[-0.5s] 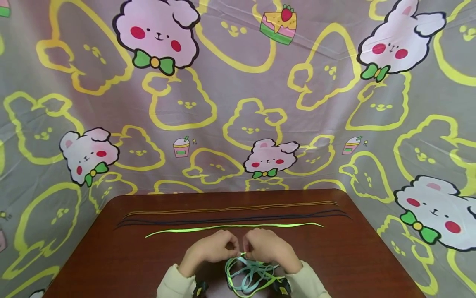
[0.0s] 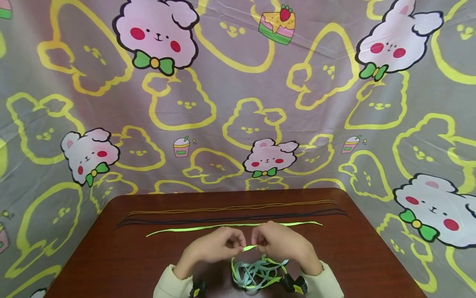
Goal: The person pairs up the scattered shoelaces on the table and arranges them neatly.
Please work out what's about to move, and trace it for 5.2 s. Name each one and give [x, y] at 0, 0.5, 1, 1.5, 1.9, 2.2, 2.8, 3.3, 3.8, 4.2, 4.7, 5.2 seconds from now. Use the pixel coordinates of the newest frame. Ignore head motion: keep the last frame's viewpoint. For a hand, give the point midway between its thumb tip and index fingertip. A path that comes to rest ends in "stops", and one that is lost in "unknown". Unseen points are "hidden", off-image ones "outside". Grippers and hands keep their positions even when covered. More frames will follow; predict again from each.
neon green shoelace: [248, 248] [252, 239] [250, 233] [246, 228] [245, 224] [245, 221] [242, 217] [240, 218] [236, 218] [233, 223] [232, 228] [229, 228]
left hand: [243, 253] [239, 242] [223, 234] [209, 226] [194, 221] [188, 218] [177, 214] [167, 217] [158, 219] [152, 223] [148, 228] [144, 229]
right hand: [255, 249] [265, 239] [276, 237] [284, 234] [293, 227] [299, 223] [306, 220] [311, 219] [313, 220] [312, 221] stops

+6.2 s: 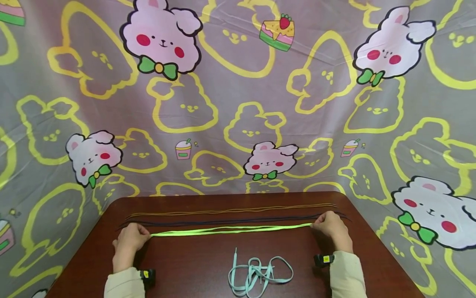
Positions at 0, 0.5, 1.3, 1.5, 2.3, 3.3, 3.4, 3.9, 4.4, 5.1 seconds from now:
light blue shoelace: [260, 273] [260, 273] [260, 273] [260, 273] [260, 273] [253, 252] [254, 245] [257, 232] [253, 238] [244, 240]
left hand: [148, 238] [150, 238] [163, 225] [176, 221] [234, 243] [250, 247] [253, 248] [248, 242] [215, 246] [167, 245]
right hand: [315, 228] [316, 229] [314, 220] [310, 219] [261, 239] [253, 248] [252, 244] [266, 235] [289, 241] [315, 243]

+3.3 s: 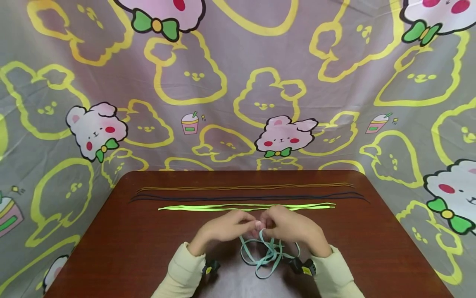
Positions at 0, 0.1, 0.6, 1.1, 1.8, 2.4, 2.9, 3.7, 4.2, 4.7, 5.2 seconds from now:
light blue shoelace: [263, 234] [264, 227] [268, 216] [263, 223] [254, 225] [250, 220] [246, 214] [247, 214] [246, 221] stops
left hand: [260, 231] [264, 233] [258, 229] [223, 232] [174, 228] [153, 216] [147, 214] [148, 218] [149, 219] [152, 220] [155, 222]
right hand: [264, 233] [263, 229] [278, 224] [303, 230] [332, 233] [348, 224] [347, 218] [348, 217] [341, 221] stops

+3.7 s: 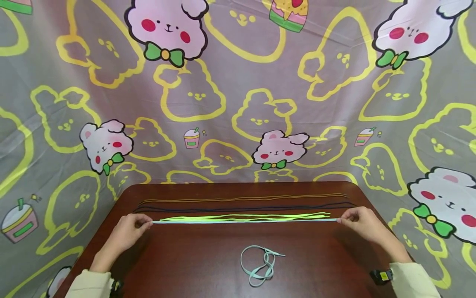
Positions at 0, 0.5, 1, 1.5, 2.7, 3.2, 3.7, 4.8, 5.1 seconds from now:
light blue shoelace: [260, 265] [260, 265] [260, 265] [260, 265] [257, 262] [251, 256] [233, 222] [232, 216] [232, 216]
left hand: [151, 226] [152, 227] [155, 228] [157, 231] [236, 252] [233, 239] [228, 221] [213, 214] [213, 214]
right hand: [340, 223] [334, 227] [334, 228] [331, 227] [256, 253] [257, 251] [266, 241] [273, 234] [277, 234]

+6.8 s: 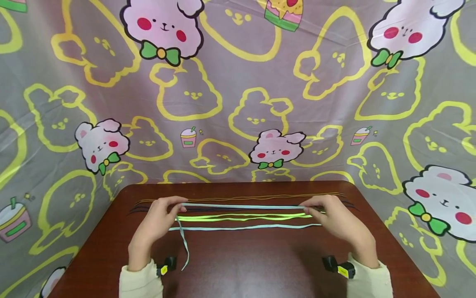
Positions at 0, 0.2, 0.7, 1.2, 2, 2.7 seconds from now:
light blue shoelace: [240, 207] [240, 206] [245, 205] [243, 215] [238, 224] [239, 230]
left hand: [184, 204] [181, 203] [179, 206] [164, 217] [152, 224] [149, 232]
right hand: [302, 210] [306, 208] [315, 206] [323, 210] [324, 226] [329, 231]

